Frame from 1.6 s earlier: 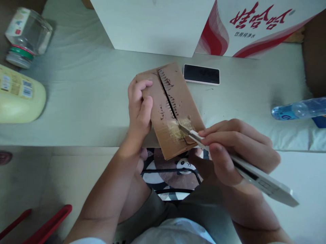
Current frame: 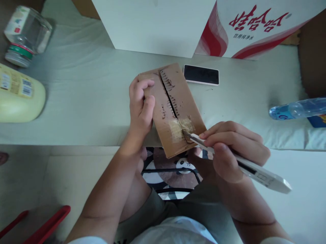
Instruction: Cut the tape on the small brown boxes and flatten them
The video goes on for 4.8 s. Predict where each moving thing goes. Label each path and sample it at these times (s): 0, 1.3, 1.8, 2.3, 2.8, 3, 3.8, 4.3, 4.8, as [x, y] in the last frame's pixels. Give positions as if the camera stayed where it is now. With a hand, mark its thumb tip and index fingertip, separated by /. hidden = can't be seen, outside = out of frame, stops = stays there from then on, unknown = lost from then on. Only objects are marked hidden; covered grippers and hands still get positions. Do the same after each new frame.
small brown cardboard box: [172, 108] [169, 112] [147, 123] [170, 112] [175, 107] [178, 104] [180, 94] [178, 95] [185, 92]
white utility knife: [237, 161] [252, 186] [251, 156] [207, 114] hidden hidden hidden hidden hidden
left hand: [153, 101]/[152, 85] [120, 87]/[121, 72] [86, 86]/[106, 99] [119, 84]/[136, 92] [127, 81]/[137, 89] [140, 89]/[144, 91] [146, 89]/[145, 97] unknown
right hand: [211, 143]/[201, 148] [263, 194]/[226, 194] [317, 134]/[288, 152] [203, 116]/[205, 108] [215, 103]/[214, 113] [216, 111]/[217, 112] [206, 114]/[212, 91] [209, 109]/[207, 111] [217, 106]/[214, 109]

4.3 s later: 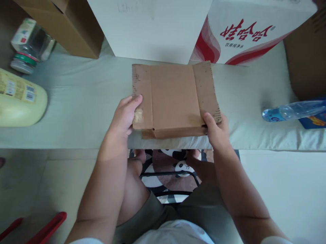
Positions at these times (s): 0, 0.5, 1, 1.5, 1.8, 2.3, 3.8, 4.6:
small brown cardboard box: [174, 99] [180, 97] [180, 98] [167, 112] [164, 108] [169, 109] outside hidden
right hand: [203, 112]/[202, 114] [211, 109]/[209, 112] [215, 115]/[213, 125] [207, 116]/[207, 124] [202, 114]/[206, 104] [201, 113]/[203, 117] outside [323, 16]/[308, 26]

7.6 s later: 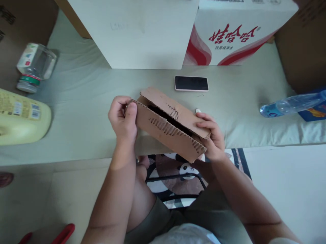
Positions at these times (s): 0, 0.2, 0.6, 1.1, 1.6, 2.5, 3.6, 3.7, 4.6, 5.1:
small brown cardboard box: [171, 125] [171, 124] [170, 123] [169, 124] [169, 123] [161, 115] [183, 107] [180, 106] [167, 117] [165, 118]
left hand: [133, 101]/[133, 107] [139, 99]/[135, 97] [139, 103]/[144, 100] [138, 99]/[145, 99] [144, 102]/[142, 93] [125, 98]/[125, 93] unknown
right hand: [200, 136]/[195, 127] [207, 139]/[194, 129] [202, 137]/[194, 131] [202, 135]/[194, 131] [203, 136]/[194, 132] [205, 118]/[197, 114] [204, 131]/[199, 114] [200, 131]/[195, 113] [194, 132]/[184, 115] [202, 125]/[193, 111]

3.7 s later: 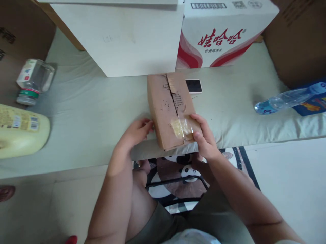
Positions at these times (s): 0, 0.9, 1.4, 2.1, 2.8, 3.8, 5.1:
white utility knife: [190, 114] [190, 114] [195, 114] [200, 113] [215, 140] [205, 147] [238, 120]
small brown cardboard box: [172, 110] [158, 121] stops
left hand: [155, 121]/[154, 126] [139, 112]/[131, 99] [140, 113]/[131, 103] [140, 111]/[133, 103] [134, 109]/[132, 104] [138, 108]/[133, 104] [140, 109]/[132, 105]
right hand: [194, 133]/[188, 116] [187, 134]/[177, 118] [195, 127]/[186, 114] [202, 119]/[196, 110] [202, 132]/[202, 136] [193, 145]/[190, 147] [250, 110]/[242, 114]

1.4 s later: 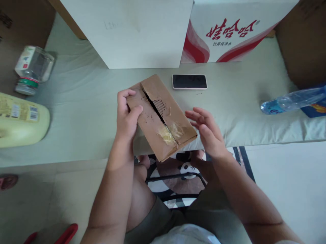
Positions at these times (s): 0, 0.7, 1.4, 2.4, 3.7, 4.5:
white utility knife: [199, 110] [204, 110] [224, 138] [212, 144] [246, 118] [213, 113]
small brown cardboard box: [160, 117] [161, 117] [161, 118] [161, 117] [163, 117] [153, 106]
left hand: [142, 107]/[133, 96] [142, 104]/[135, 96] [136, 102]/[134, 98] [140, 102]/[135, 97] [141, 103]/[133, 98] [128, 107]/[121, 98]
right hand: [199, 124]/[190, 110] [205, 116]/[200, 107] [208, 128]/[208, 133] [197, 142]/[194, 144] [261, 107]/[250, 112] [191, 117]/[186, 119]

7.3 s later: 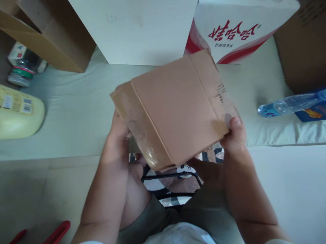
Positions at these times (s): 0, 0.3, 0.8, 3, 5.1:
small brown cardboard box: [171, 111] [162, 105] [178, 129] hidden hidden

